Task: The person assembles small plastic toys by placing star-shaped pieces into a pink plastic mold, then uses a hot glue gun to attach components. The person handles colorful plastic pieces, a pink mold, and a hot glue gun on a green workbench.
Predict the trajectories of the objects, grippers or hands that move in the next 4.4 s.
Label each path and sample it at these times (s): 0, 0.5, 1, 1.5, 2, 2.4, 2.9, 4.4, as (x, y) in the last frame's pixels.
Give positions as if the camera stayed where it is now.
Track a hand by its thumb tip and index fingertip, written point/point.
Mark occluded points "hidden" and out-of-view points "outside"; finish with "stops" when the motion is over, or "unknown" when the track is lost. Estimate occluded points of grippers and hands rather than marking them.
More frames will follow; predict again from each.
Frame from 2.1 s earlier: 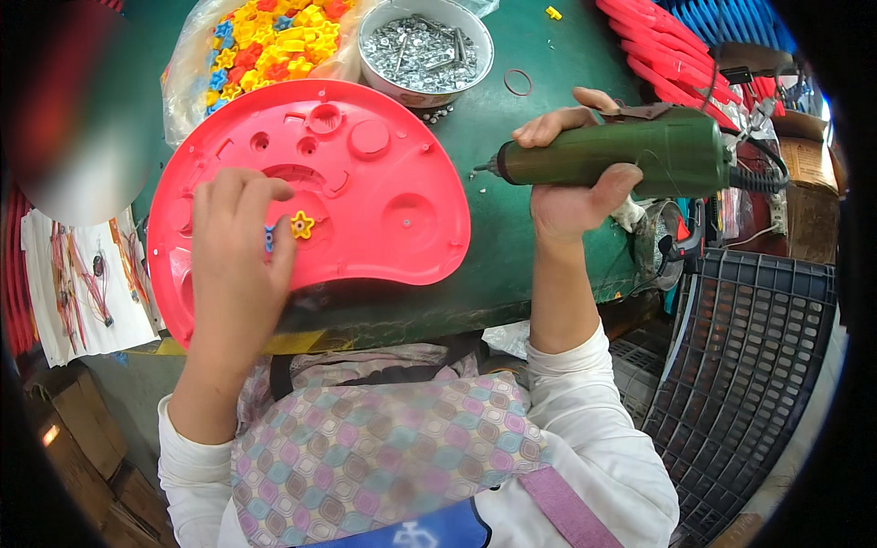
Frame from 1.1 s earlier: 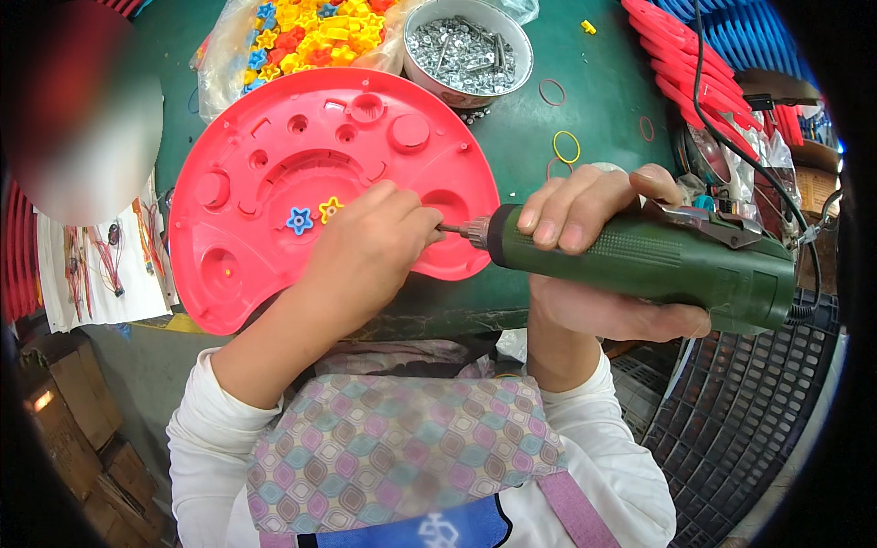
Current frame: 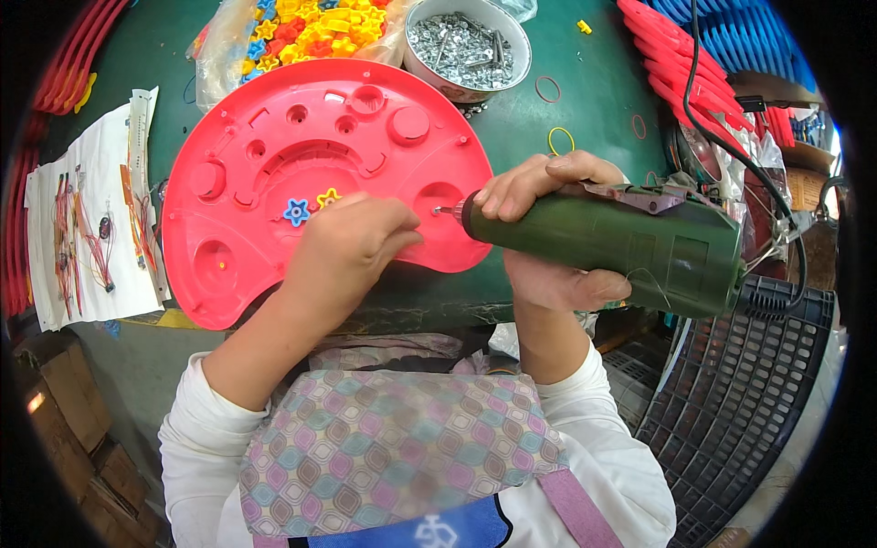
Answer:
green electric screwdriver: (603, 241) (599, 233) (599, 199) (537, 293) (461, 288) (542, 245) (607, 248) (602, 195)
orange circuit strip with wires and speaker: (134, 208) (134, 208) (134, 208) (134, 208) (144, 210) (64, 180) (306, 191) (305, 188)
left hand: (413, 239)/(404, 222) (425, 243)/(411, 227) (411, 233)/(413, 220) (373, 255)/(359, 241) (143, 173)/(138, 188) (68, 189)/(81, 190) (291, 204)/(280, 190) (292, 216)/(280, 195)
right hand: (637, 325)/(559, 147) (635, 337)/(565, 152) (661, 310)/(543, 119) (640, 440)/(510, 147) (619, 475)/(403, 95) (708, 389)/(505, 65) (725, 341)/(587, 115) (740, 225)/(548, 75)

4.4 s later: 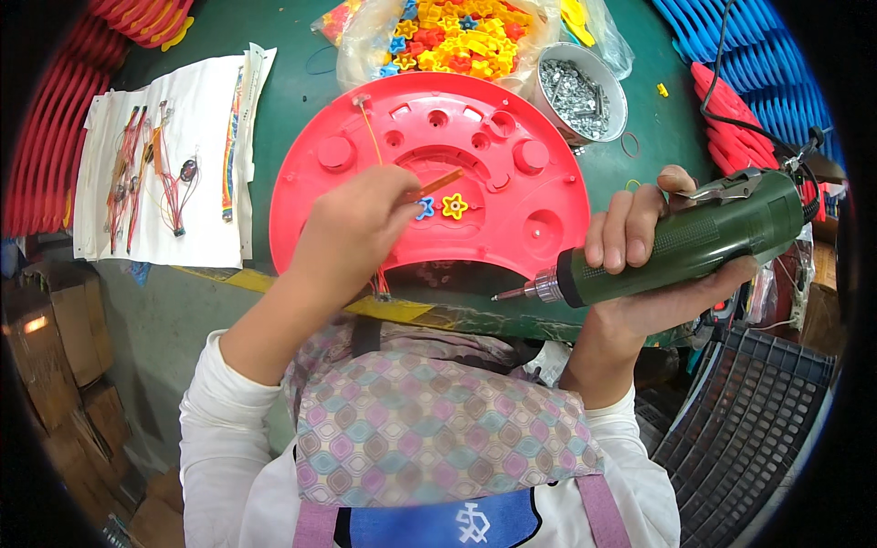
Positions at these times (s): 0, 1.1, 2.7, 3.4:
green electric screwdriver: (682, 242) (629, 223) (603, 210) (590, 195)
orange circuit strip with wires and speaker: (430, 186) (444, 208) (418, 196) (410, 192)
left hand: (412, 208)/(405, 187) (422, 216)/(423, 201) (421, 209)/(420, 191) (395, 195)/(390, 183)
right hand: (764, 276)/(667, 155) (678, 304)/(585, 123) (675, 310)/(575, 98) (644, 283)/(526, 78)

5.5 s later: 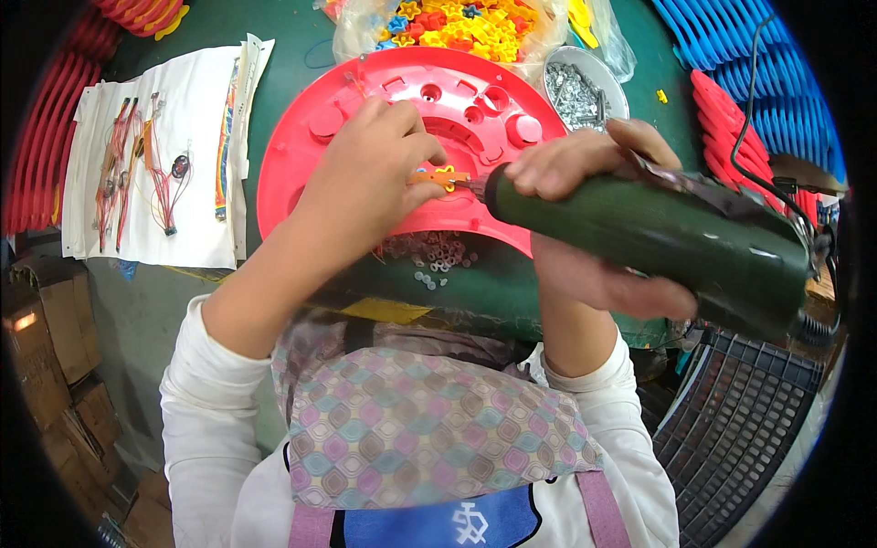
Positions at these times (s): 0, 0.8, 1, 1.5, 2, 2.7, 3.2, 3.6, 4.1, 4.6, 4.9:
green electric screwdriver: (644, 233) (581, 161) (615, 186) (620, 206) (687, 210) (713, 233) (704, 223) (716, 240) (720, 259) (691, 231) (619, 221)
orange circuit strip with wires and speaker: (434, 177) (418, 179) (414, 180) (414, 180) (421, 182) (419, 187) (419, 198) (451, 217) stops
left hand: (431, 185)/(432, 162) (427, 180)/(426, 170) (406, 157)/(410, 124) (337, 189)/(328, 174) (491, 112)/(498, 94) (476, 117)/(494, 106) (500, 135)/(509, 117) (570, 173)/(576, 161) (576, 169)/(579, 163) (477, 180)/(484, 164) (355, 182)/(351, 119)
right hand: (694, 354)/(620, 98) (588, 233)/(461, 70) (685, 291)/(558, 39) (731, 314)/(587, 42) (742, 282)/(688, 126) (743, 279)/(713, 168) (729, 279)/(703, 159) (739, 325)/(741, 183) (735, 338)/(743, 203) (730, 329)/(707, 131) (676, 329)/(545, 73)

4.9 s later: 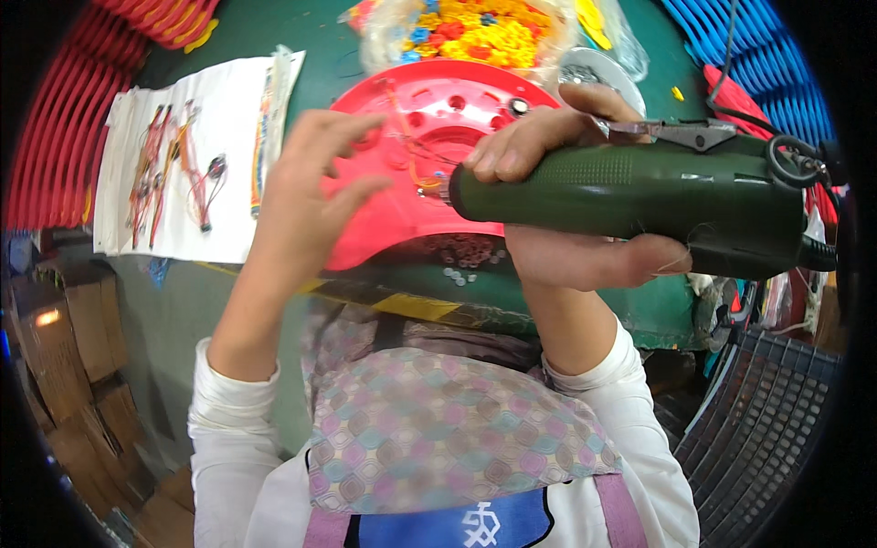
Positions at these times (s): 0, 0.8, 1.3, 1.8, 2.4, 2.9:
green electric screwdriver: (628, 195) (435, 163) (465, 148) (612, 230) (649, 250) (674, 273)
pink plastic toy base: (445, 159) (452, 163) (457, 174) (454, 191) (462, 188) (462, 188)
left hand: (386, 179)/(380, 120) (342, 212)/(321, 172) (348, 218)/(323, 168) (318, 240)/(314, 188) (463, 251)/(480, 216) (487, 246)/(489, 230)
right hand: (692, 299)/(551, 67) (446, 220)/(366, 111) (503, 198)/(391, 90) (659, 324)/(546, 141) (688, 341)/(615, 166) (712, 373)/(688, 197)

